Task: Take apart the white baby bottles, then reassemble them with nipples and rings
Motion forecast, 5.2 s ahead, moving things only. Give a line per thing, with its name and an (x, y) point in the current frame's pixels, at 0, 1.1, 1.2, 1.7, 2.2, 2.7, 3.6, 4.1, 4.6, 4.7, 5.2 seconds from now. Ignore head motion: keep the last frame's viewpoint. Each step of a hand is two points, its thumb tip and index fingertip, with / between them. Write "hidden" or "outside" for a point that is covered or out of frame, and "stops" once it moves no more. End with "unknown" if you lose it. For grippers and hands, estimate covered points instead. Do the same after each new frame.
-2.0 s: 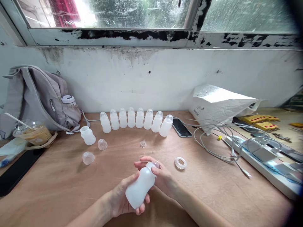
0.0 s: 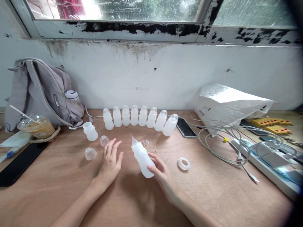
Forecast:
white baby bottle: (144, 161) (154, 158) (154, 159) (156, 163) (157, 170) (157, 172) (122, 155) (101, 126) stops
clear bottle cap: (104, 141) (127, 153) (129, 155) (133, 161) (135, 169) (134, 171) (122, 142) (97, 116) stops
left hand: (121, 153)/(122, 143) (125, 153)/(125, 146) (128, 156)/(128, 150) (133, 163)/(133, 155) (139, 178)/(137, 165) (139, 180)/(138, 166) (127, 144)/(125, 136) (102, 118)/(98, 114) (100, 117)/(97, 113) (100, 117)/(97, 112) (140, 142)/(139, 134)
right hand: (148, 164)/(145, 154) (160, 155)/(156, 153) (159, 156)/(156, 154) (160, 161)/(157, 157) (160, 161)/(159, 163) (161, 162)/(158, 165) (138, 182)/(139, 162) (143, 178)/(139, 176) (143, 179)/(139, 177) (143, 179)/(139, 177) (148, 170)/(145, 171)

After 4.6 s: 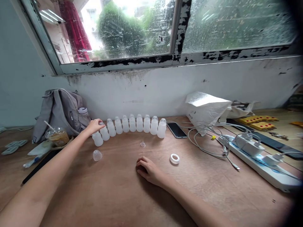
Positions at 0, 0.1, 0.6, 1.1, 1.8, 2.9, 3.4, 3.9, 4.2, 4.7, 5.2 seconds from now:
clear silicone nipple: (143, 144) (143, 144) (143, 144) (143, 144) (143, 144) (141, 158) (139, 157) (141, 154) (140, 154) (142, 156) (143, 157)
white screw ring: (174, 159) (174, 159) (174, 159) (174, 159) (143, 152) (140, 156) (138, 154) (139, 151) (139, 151) (141, 153) (141, 153)
left hand: (105, 125)/(103, 123) (105, 125)/(103, 122) (136, 142)/(136, 137) (144, 149)/(144, 147) (132, 148)/(133, 145) (139, 155)/(139, 153) (136, 150)/(137, 152) (137, 150)/(138, 150) (138, 151)/(139, 151) (139, 156)/(140, 152) (139, 157)/(141, 153)
right hand: (140, 171)/(137, 169) (140, 171)/(137, 169) (143, 164)/(141, 165) (157, 158)/(153, 150) (144, 155)/(142, 148) (140, 160)/(136, 151) (139, 160)/(138, 149) (141, 151)/(142, 153) (139, 151)/(140, 152) (141, 154)/(142, 153) (142, 154)/(142, 152)

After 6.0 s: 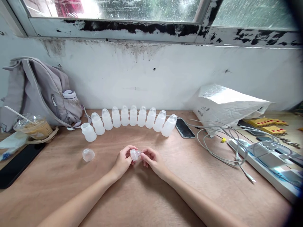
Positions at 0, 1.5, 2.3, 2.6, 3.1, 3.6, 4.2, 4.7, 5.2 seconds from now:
white baby bottle: (89, 132) (91, 134) (136, 152) (134, 153) (134, 152) (133, 153) (133, 154) (134, 155) (139, 156)
clear silicone nipple: (139, 154) (142, 156) (151, 148) (150, 149) (148, 151) (149, 151) (148, 152) (149, 151) (153, 149)
white screw ring: (134, 155) (138, 157) (147, 148) (146, 149) (144, 151) (144, 151) (143, 152) (145, 152) (147, 151)
left hand: (135, 155)/(137, 151) (95, 131)/(88, 130) (138, 158)/(139, 143) (135, 158)/(137, 146) (134, 157)/(135, 147) (136, 158)/(135, 147) (136, 159)/(136, 148) (138, 161)/(136, 148) (140, 161)/(139, 150)
right hand: (141, 154)/(141, 155) (145, 154)/(147, 154) (154, 148)/(155, 149) (153, 148)/(155, 149) (151, 149)/(153, 151) (152, 148)/(153, 151) (151, 146)/(155, 158) (152, 146)/(152, 152) (148, 153)/(144, 148)

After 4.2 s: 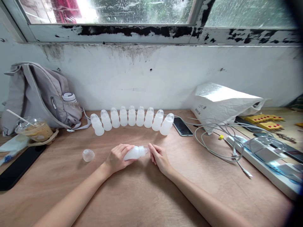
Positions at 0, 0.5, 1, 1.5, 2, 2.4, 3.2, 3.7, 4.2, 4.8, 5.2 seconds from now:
white baby bottle: (132, 153) (133, 153) (138, 155) (139, 155) (147, 157) (149, 160) (146, 163) (145, 161) (145, 160) (146, 161) (148, 162)
clear bottle cap: (88, 155) (88, 155) (88, 155) (88, 155) (89, 155) (113, 142) (126, 151) (127, 150) (127, 151) (129, 152) (129, 155)
clear silicone nipple: (146, 151) (148, 149) (151, 147) (151, 148) (153, 139) (146, 138) hidden hidden hidden hidden hidden
white screw ring: (142, 151) (143, 151) (146, 150) (146, 150) (151, 144) (147, 144) (132, 154) (133, 154) (133, 153) (135, 154) (135, 156)
left hand: (135, 158)/(134, 147) (137, 159)/(135, 147) (139, 159)/(138, 148) (141, 160)/(139, 149) (88, 157)/(90, 146) (113, 145)/(115, 138) (125, 154)/(129, 147) (127, 156)/(129, 147) (130, 153)/(131, 147) (132, 160)/(133, 150) (135, 164)/(134, 152)
right hand: (149, 144)/(154, 156) (150, 145)/(150, 150) (146, 151)/(143, 147) (146, 149)/(143, 150) (155, 139)/(147, 141) (148, 153)/(145, 147) (144, 164)/(138, 152) (143, 162)/(140, 151) (143, 162)/(140, 151) (144, 162)/(141, 152) (144, 164)/(142, 155)

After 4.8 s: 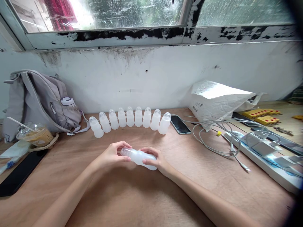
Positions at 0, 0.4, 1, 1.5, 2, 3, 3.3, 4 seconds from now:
white baby bottle: (145, 160) (146, 161) (125, 151) (85, 136) (88, 135) stops
clear bottle cap: (127, 153) (127, 155) (116, 140) (80, 130) (85, 128) stops
white screw ring: (133, 154) (134, 156) (119, 143) (83, 132) (86, 131) stops
left hand: (131, 160)/(131, 150) (134, 164)/(133, 152) (131, 152)/(126, 143) (92, 136)/(85, 133) (95, 137)/(86, 130) (105, 149)/(106, 144) (106, 149)/(107, 144) (107, 149)/(110, 145)
right hand: (143, 162)/(140, 152) (143, 163)/(141, 155) (143, 154)/(140, 151) (165, 139)/(163, 139) (178, 129)/(182, 125) (175, 128)/(182, 123) (174, 129)/(185, 124) (172, 127)/(183, 126)

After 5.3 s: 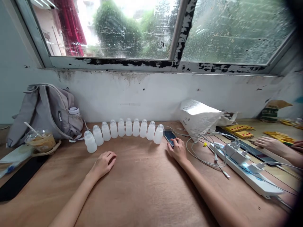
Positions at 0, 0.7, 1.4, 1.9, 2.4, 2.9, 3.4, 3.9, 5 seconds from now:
white baby bottle: (159, 135) (159, 135) (159, 135) (159, 135) (160, 137) (133, 162) (135, 165) (134, 166) (132, 159)
clear bottle cap: (160, 127) (160, 127) (160, 127) (160, 127) (163, 130) (142, 147) (145, 151) (145, 152) (154, 148)
left hand: (114, 159)/(117, 157) (114, 160)/(117, 157) (114, 160)/(117, 157) (115, 159)/(117, 157) (133, 155)/(135, 149) (136, 153)/(141, 155) (138, 155)/(141, 161) (135, 155)/(142, 163) (132, 150)/(137, 156)
right hand: (169, 144)/(170, 141) (166, 151)/(161, 148) (157, 154)/(153, 152) (160, 145)/(163, 136) (161, 130)/(164, 126) (140, 144)/(142, 144) (143, 143)/(148, 151) (144, 143)/(148, 151) (152, 148)/(152, 146)

